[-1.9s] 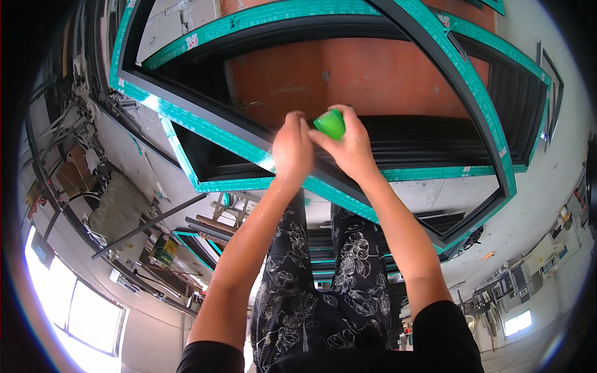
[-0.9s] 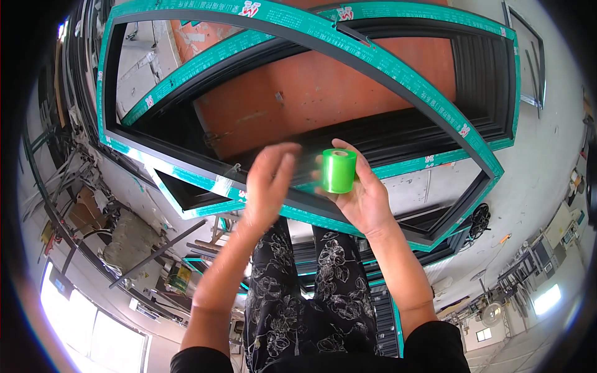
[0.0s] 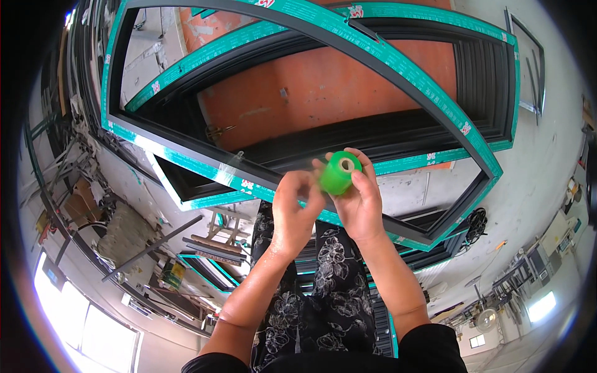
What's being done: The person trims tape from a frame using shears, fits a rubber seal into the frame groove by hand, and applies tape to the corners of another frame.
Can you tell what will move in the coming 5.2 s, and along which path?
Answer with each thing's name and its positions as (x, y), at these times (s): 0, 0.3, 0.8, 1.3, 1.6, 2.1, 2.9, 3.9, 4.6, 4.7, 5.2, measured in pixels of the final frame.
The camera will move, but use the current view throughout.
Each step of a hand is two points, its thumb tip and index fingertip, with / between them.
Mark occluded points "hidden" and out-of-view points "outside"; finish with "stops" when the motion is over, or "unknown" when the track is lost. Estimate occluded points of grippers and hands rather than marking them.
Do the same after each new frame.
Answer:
green roll of clear film: (340, 173) (343, 173) (355, 179) (365, 115) (404, 69) (415, 58) (397, 109) (387, 116) (409, 43) (418, 52) (387, 127)
left hand: (314, 186)/(312, 184) (318, 185)/(317, 185) (342, 174)/(347, 169) (436, 44)/(440, 40) (410, 57)/(412, 49) (413, 61)/(415, 45) (391, 117)/(414, 91) (390, 120)/(410, 98) (412, 57)/(410, 37) (428, 65)/(429, 41) (388, 113)/(380, 109)
right hand: (354, 172)/(346, 149) (358, 172)/(344, 155) (364, 168)/(344, 164) (374, 117)/(364, 109) (405, 66)/(396, 62) (397, 110)/(392, 109) (403, 108)/(387, 96) (405, 104)/(379, 94) (406, 63)/(392, 55) (399, 82)/(386, 77) (399, 116)/(387, 115)

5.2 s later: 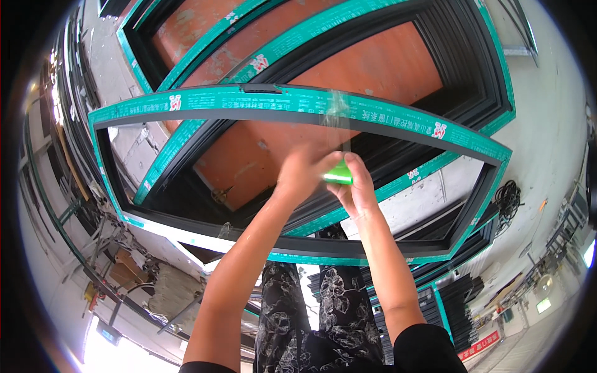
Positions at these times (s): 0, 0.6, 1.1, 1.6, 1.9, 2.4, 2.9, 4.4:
green roll of clear film: (339, 172) (353, 258) (321, 284) (252, 307) (268, 304) (272, 298) (258, 299) (258, 299)
yellow-handled scissors: (221, 195) (221, 195) hidden hidden hidden hidden hidden (282, 282)
left hand: (334, 157)/(329, 152) (335, 111)/(341, 111) (328, 293)/(313, 267) (259, 308)/(248, 300) (265, 301)/(268, 304) (267, 302)/(267, 306) (255, 303)/(250, 294) (265, 280)/(293, 255)
right hand: (348, 155)/(340, 155) (351, 253)/(350, 242) (329, 265)/(327, 257) (253, 304)/(256, 298) (248, 283)/(250, 280) (222, 217)/(222, 214) (259, 166)/(262, 160) (298, 288)/(294, 256)

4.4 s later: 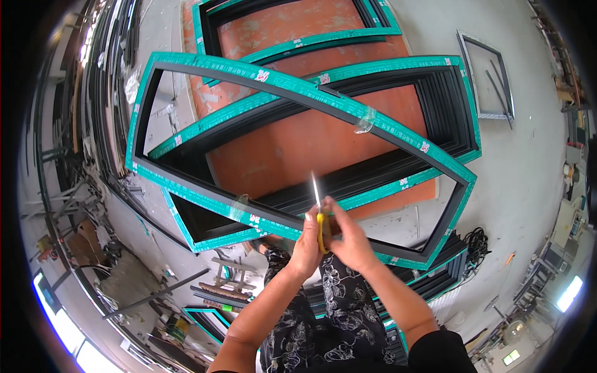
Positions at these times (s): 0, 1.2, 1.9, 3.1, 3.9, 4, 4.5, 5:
yellow-handled scissors: (321, 216) (384, 101) (383, 102) (379, 100) (380, 101) (382, 100) (385, 96) (339, 160)
strip of teal protective tape: (312, 93) (312, 93) (312, 93) (314, 96) (321, 100) stops
left hand: (307, 214)/(327, 203) (309, 89)/(313, 87) (309, 93)/(313, 90) (317, 99)/(309, 96) (341, 105)/(331, 105) (343, 109)/(332, 110) (349, 105)/(336, 109) (348, 100)/(339, 105)
right hand: (323, 237)/(329, 201) (383, 99)/(393, 98) (382, 99)/(390, 100) (379, 102)/(390, 100) (381, 100)/(391, 100) (382, 101)/(391, 101) (384, 98)/(396, 93) (355, 151)/(336, 144)

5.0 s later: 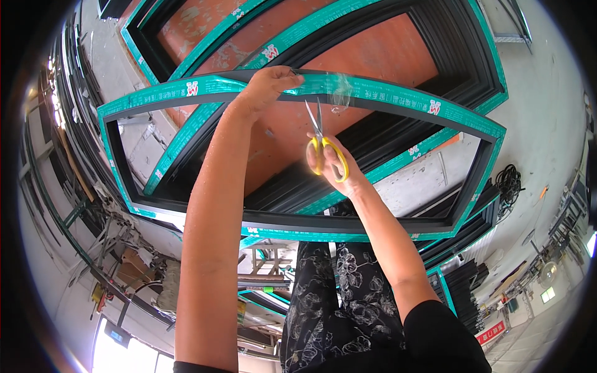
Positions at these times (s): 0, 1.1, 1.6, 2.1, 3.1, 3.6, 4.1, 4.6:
yellow-handled scissors: (323, 145) (222, 107) (225, 116) (246, 127) (273, 81) (262, 258) (226, 257) (212, 256)
strip of teal protective tape: (275, 88) (188, 89) (204, 117) (208, 121) (291, 271) (309, 303) hidden hidden
left hand: (305, 74)/(296, 84) (147, 109)/(156, 105) (163, 136)/(170, 135) (163, 140)/(174, 144) (266, 269)/(270, 272) (294, 293)/(294, 294) (291, 299)/(292, 297) (284, 295)/(284, 294)
right hand: (330, 148)/(307, 136) (235, 91)/(213, 105) (237, 97)/(219, 112) (250, 114)/(241, 122) (274, 68)/(277, 59) (268, 257)/(262, 242) (226, 250)/(224, 243) (222, 257)/(220, 251)

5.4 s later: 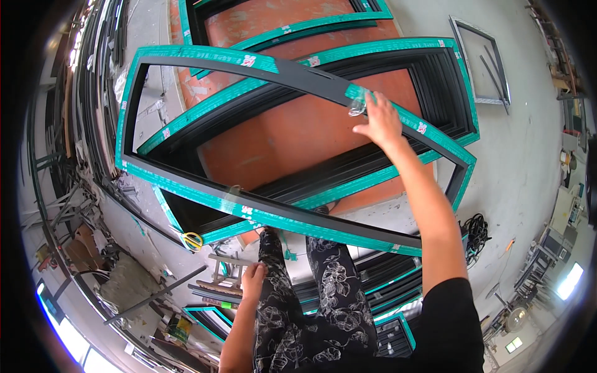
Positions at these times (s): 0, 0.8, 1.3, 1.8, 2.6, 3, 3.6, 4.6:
black window frame with teal tape: (294, 149) (312, 187) (337, 238) (371, 301) (419, 343) (433, 331) (398, 294) (385, 290)
left hand: (260, 266)/(265, 267) (182, 177)/(211, 158) (218, 221)/(205, 195) (293, 220)/(324, 216) (452, 321)/(445, 328) (451, 319)/(446, 325) (432, 254)/(427, 260) (433, 250)/(421, 251)
right hand: (360, 125)/(369, 93) (421, 203)/(430, 185) (329, 308)/(349, 282) (359, 362)/(365, 346) (385, 370)/(372, 371) (396, 355)/(387, 358) (385, 306)/(372, 308) (363, 291)/(364, 293)

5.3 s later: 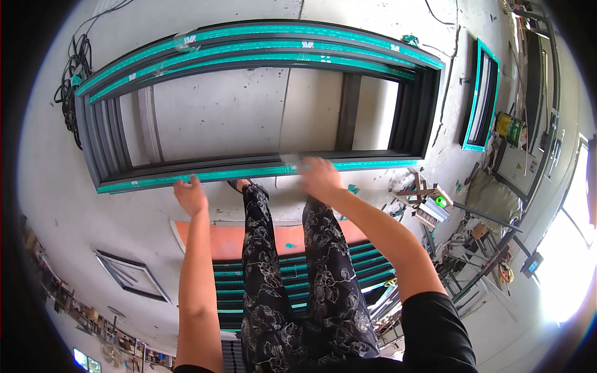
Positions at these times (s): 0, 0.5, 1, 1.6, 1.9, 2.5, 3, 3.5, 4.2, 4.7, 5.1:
black window frame with teal tape: (261, 107) (285, 113) (286, 114) (279, 120) (280, 121) (274, 113) (245, 104) stops
left hand: (195, 175)/(186, 180) (287, 149)/(273, 157) (279, 154)/(271, 157) (280, 158)/(274, 162) (277, 148)/(271, 150) (255, 156)/(248, 153) (265, 335)/(265, 336) (343, 323)/(344, 320) (395, 300)/(397, 295) (431, 280)/(431, 273) (448, 262)/(448, 255)
right hand: (308, 181)/(307, 166) (359, 148)/(366, 152) (354, 153)/(362, 159) (349, 159)/(351, 159) (350, 153)/(355, 152) (336, 165)/(345, 163) (356, 219)/(360, 210) (382, 164)/(385, 163) (318, 273)/(320, 266) (317, 306)/(316, 301) (315, 308)/(313, 305)

